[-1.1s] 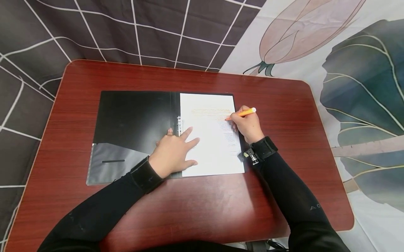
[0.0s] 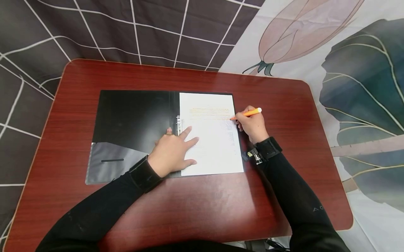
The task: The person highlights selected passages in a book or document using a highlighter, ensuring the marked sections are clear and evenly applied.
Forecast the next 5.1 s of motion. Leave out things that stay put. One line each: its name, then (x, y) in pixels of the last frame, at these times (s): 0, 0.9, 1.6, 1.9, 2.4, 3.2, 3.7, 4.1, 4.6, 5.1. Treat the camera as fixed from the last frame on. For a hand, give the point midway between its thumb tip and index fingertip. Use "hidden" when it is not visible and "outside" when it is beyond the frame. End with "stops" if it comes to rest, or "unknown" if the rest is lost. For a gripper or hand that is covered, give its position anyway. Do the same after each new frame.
orange highlighter pen: (246, 114) (208, 112) (203, 113) (205, 114) (208, 114) (212, 114) (213, 114) (219, 110) (210, 114) (206, 115)
right hand: (241, 116) (206, 113) (200, 116) (202, 116) (204, 117) (208, 117) (210, 116) (215, 110) (206, 114) (202, 116)

